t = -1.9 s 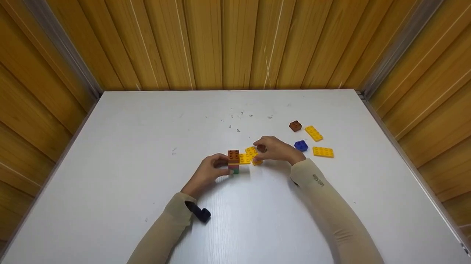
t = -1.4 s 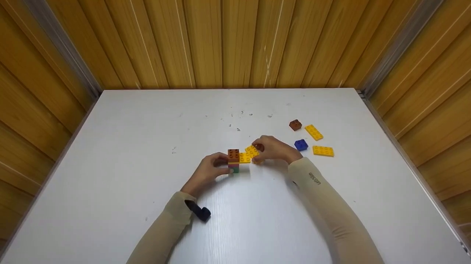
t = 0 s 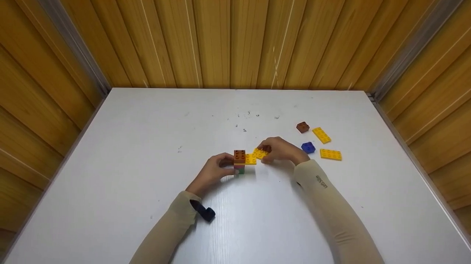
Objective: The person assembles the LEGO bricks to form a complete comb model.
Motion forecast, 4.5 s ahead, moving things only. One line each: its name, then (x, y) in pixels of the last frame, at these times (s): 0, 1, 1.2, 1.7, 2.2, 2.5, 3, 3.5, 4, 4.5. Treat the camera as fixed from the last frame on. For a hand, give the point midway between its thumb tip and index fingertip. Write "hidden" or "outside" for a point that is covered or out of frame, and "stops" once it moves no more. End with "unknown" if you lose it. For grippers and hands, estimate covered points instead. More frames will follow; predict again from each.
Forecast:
flat yellow LEGO plate: (262, 155) (262, 157) (262, 156) (264, 152) (264, 147) (262, 145) (259, 144) (253, 146) (248, 150) (245, 152)
right hand: (264, 157) (263, 160) (264, 160) (265, 156) (266, 152) (265, 149) (260, 149) (254, 151) (249, 155) (247, 156)

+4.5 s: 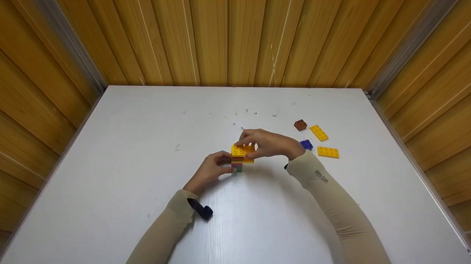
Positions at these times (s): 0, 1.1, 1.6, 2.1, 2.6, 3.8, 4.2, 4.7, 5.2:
right hand: (245, 154) (244, 155) (244, 155) (244, 156) (244, 156) (252, 148) (261, 140) (277, 130) (287, 130)

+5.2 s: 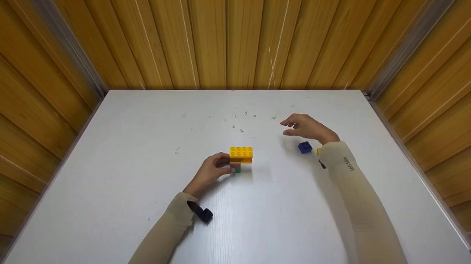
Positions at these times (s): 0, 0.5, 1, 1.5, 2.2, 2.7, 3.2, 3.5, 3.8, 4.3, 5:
blue square LEGO brick: (305, 147) (305, 147) (305, 147) (305, 147) (301, 147) (297, 147) (293, 146) (290, 144) (287, 143) (282, 140) (271, 138)
right hand: (286, 132) (299, 138) (306, 146) (309, 151) (305, 150) (300, 150) (295, 148) (292, 146) (290, 145) (284, 144) (273, 142)

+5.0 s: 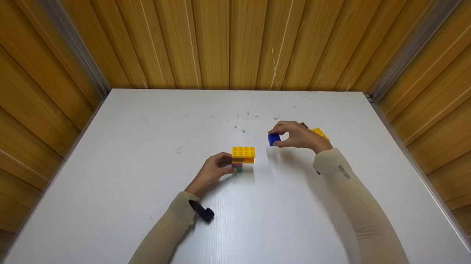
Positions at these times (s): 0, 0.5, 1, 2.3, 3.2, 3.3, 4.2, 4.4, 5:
blue square LEGO brick: (274, 139) (266, 140) (258, 140) (240, 147) stops
right hand: (275, 143) (267, 145) (259, 144) (241, 150) stops

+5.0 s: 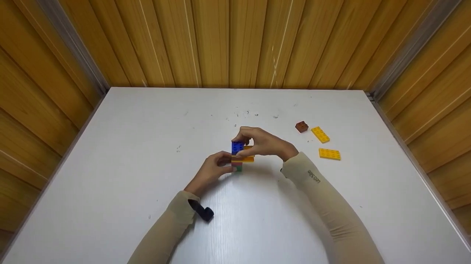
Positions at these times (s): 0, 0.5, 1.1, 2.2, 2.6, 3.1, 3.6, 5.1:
right hand: (240, 152) (240, 153) (243, 151) (276, 138) (286, 135) (300, 134) (313, 133) (324, 139)

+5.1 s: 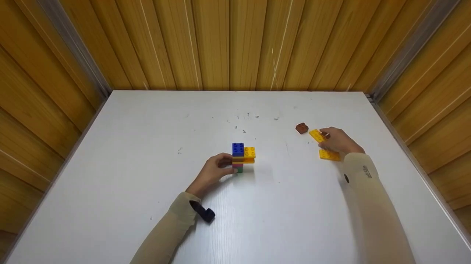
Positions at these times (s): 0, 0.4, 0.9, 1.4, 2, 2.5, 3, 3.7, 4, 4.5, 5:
flat yellow LEGO plate: (319, 136) (317, 137) (316, 140) (312, 141) (303, 139) (293, 139) (285, 139) (274, 140) (269, 141) (262, 141) (254, 143)
right hand: (324, 140) (323, 141) (322, 143) (317, 144) (309, 143) (299, 143) (289, 143) (279, 144) (274, 145) (267, 146) (259, 147)

